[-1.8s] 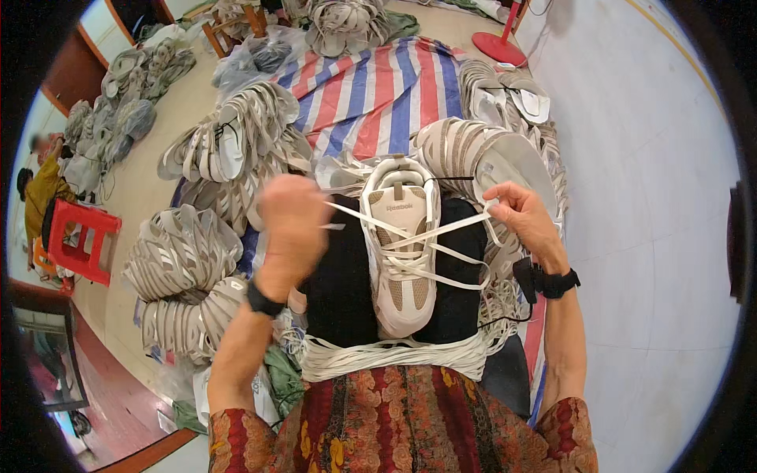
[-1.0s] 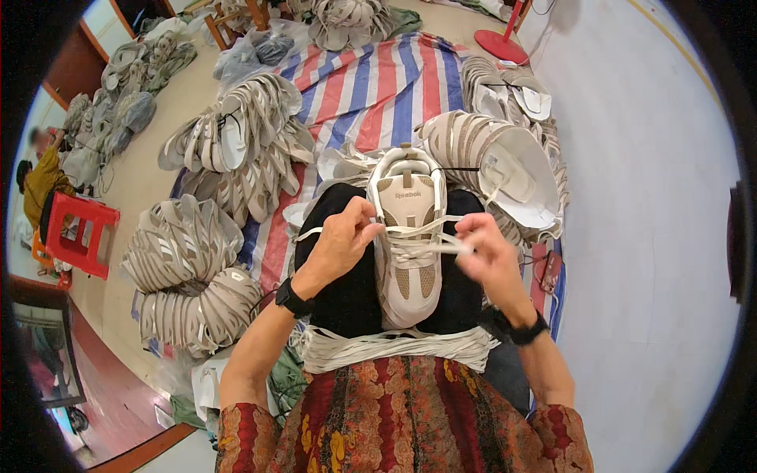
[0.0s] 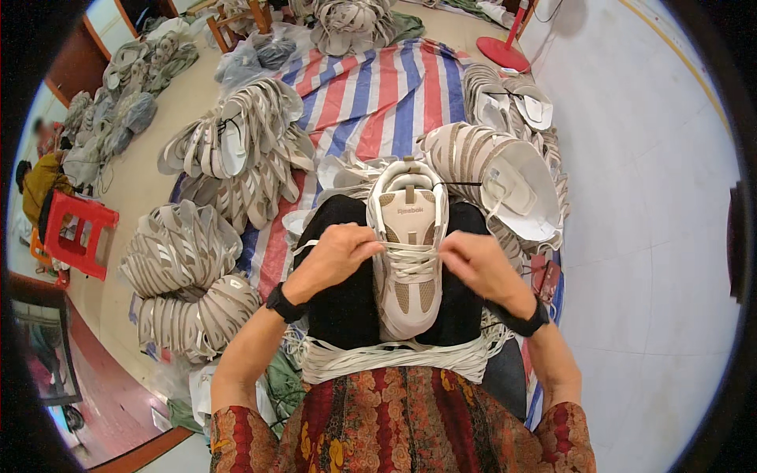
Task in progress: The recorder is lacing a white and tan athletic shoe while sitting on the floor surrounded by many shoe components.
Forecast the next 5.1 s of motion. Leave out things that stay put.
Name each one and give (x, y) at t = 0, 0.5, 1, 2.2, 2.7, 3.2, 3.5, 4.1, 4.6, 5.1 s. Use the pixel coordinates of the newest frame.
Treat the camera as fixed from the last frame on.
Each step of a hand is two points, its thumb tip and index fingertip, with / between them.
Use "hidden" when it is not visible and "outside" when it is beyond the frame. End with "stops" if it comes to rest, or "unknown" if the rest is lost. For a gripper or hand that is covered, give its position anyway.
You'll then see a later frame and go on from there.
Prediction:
white and tan athletic shoe: (408, 251) (406, 252) (406, 252) (403, 250) (417, 249) (424, 253) (423, 251) (418, 248) (414, 251) (405, 251)
white flat shoelace: (410, 254) (409, 254) (410, 263) (413, 261) (407, 265) (397, 271) (401, 268) (397, 268) (401, 260) (423, 260)
left hand: (374, 245)/(368, 245) (278, 253)/(278, 255) (142, 326)/(144, 325) (433, 238)/(437, 233) (450, 246)/(454, 242) (388, 269)/(390, 275) (390, 268)/(391, 277) (389, 255)/(384, 258) (378, 246)/(371, 246) (429, 238)/(437, 231)
right hand: (444, 258)/(445, 249) (500, 227)/(500, 236) (644, 246)/(643, 248) (447, 249)/(445, 249) (454, 254)/(455, 257) (414, 263)/(404, 248) (414, 256)/(405, 239) (409, 260)/(396, 240) (413, 245)/(410, 239) (453, 244)/(441, 214)

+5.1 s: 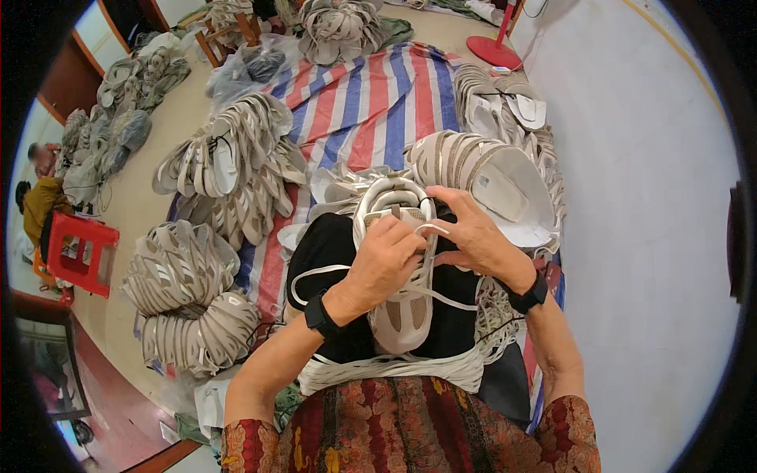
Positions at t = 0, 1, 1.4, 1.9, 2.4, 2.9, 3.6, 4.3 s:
white flat shoelace: (412, 277) (404, 280) (400, 274) (400, 275) (397, 274) (389, 281) (392, 274) (397, 276)
left hand: (417, 254)/(424, 247) (392, 270)/(391, 264) (384, 255)/(373, 221) (385, 255)/(375, 218) (385, 251)/(377, 218) (355, 254)/(368, 249) (370, 253)/(368, 252) (375, 258)/(377, 253)
right hand: (443, 257)/(428, 229) (413, 276)/(414, 267) (419, 263)/(417, 255) (422, 262)/(422, 257) (407, 261)/(409, 256) (405, 265)/(401, 255) (407, 289)/(409, 279) (411, 283)/(414, 277)

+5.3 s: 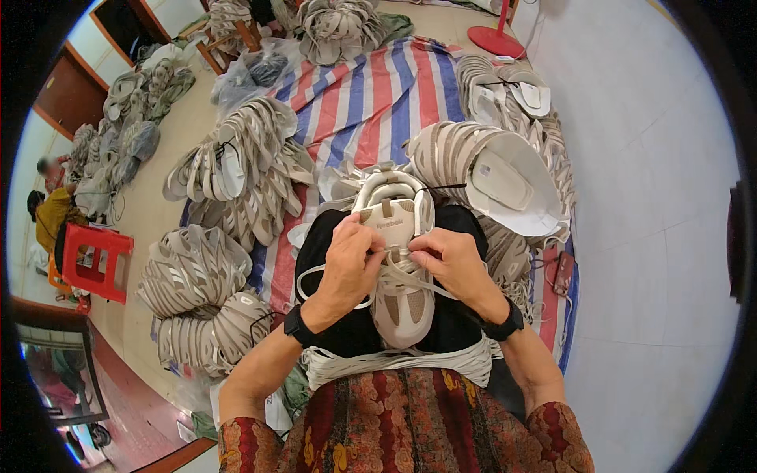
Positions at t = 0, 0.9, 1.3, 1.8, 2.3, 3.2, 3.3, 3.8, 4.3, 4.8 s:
left hand: (381, 250)/(379, 245) (378, 256)/(374, 250) (375, 258)/(376, 257) (241, 235)/(236, 246) (338, 244)/(338, 232) (341, 239)/(334, 233) (342, 241)/(335, 235) (174, 235)/(174, 234) (368, 264)/(367, 252) (372, 269)/(373, 270)
right hand: (413, 256)/(416, 246) (432, 244)/(427, 223) (412, 246)/(415, 235) (542, 175)/(546, 168) (441, 317)/(438, 298) (489, 230)/(489, 220) (489, 226)/(488, 210) (434, 252)/(427, 231) (419, 246)/(421, 239) (416, 239)/(418, 237)

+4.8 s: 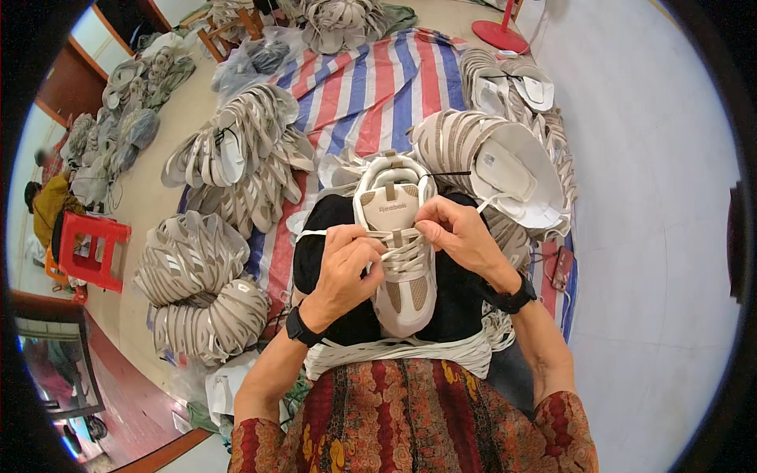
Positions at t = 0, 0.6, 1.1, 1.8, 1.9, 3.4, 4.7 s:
left hand: (374, 256)/(377, 256) (388, 269)/(387, 263) (382, 256)/(376, 248) (379, 272)/(371, 264) (379, 272)/(372, 264) (358, 264)/(353, 259) (374, 235)/(379, 224)
right hand: (420, 226)/(422, 225) (414, 233)/(417, 233) (428, 247)/(416, 238) (433, 253)/(430, 247) (433, 249)/(432, 244) (446, 206)/(454, 227) (419, 207)/(418, 216)

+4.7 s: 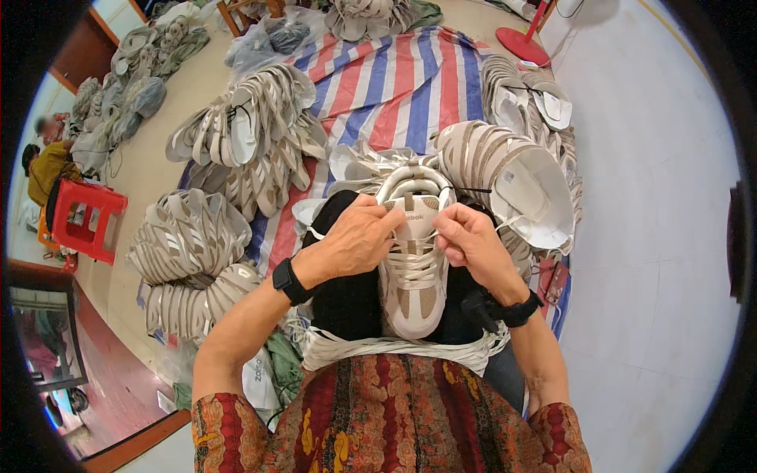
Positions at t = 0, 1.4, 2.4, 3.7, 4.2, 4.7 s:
left hand: (390, 238)/(397, 229) (389, 245)/(383, 229) (394, 258)/(394, 250) (391, 254)/(391, 249) (392, 252)/(391, 247) (393, 247)/(391, 244)
right hand: (440, 218)/(437, 225) (414, 258)/(410, 248) (419, 258)/(421, 244) (451, 240)/(455, 234) (441, 246)/(446, 254) (435, 258)/(438, 252)

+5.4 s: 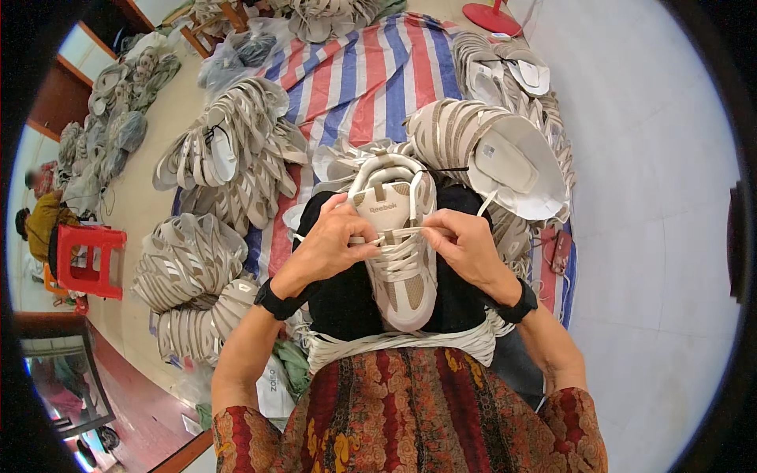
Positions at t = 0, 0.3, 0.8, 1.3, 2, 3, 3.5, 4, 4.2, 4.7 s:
right hand: (425, 233)/(429, 229) (413, 231)/(420, 228) (427, 225)/(429, 211) (426, 237)/(427, 239) (429, 224)/(432, 231) (417, 219)/(424, 234) (418, 237)/(420, 221) (415, 251)/(411, 238) (421, 247)/(419, 239) (423, 247)/(421, 243)

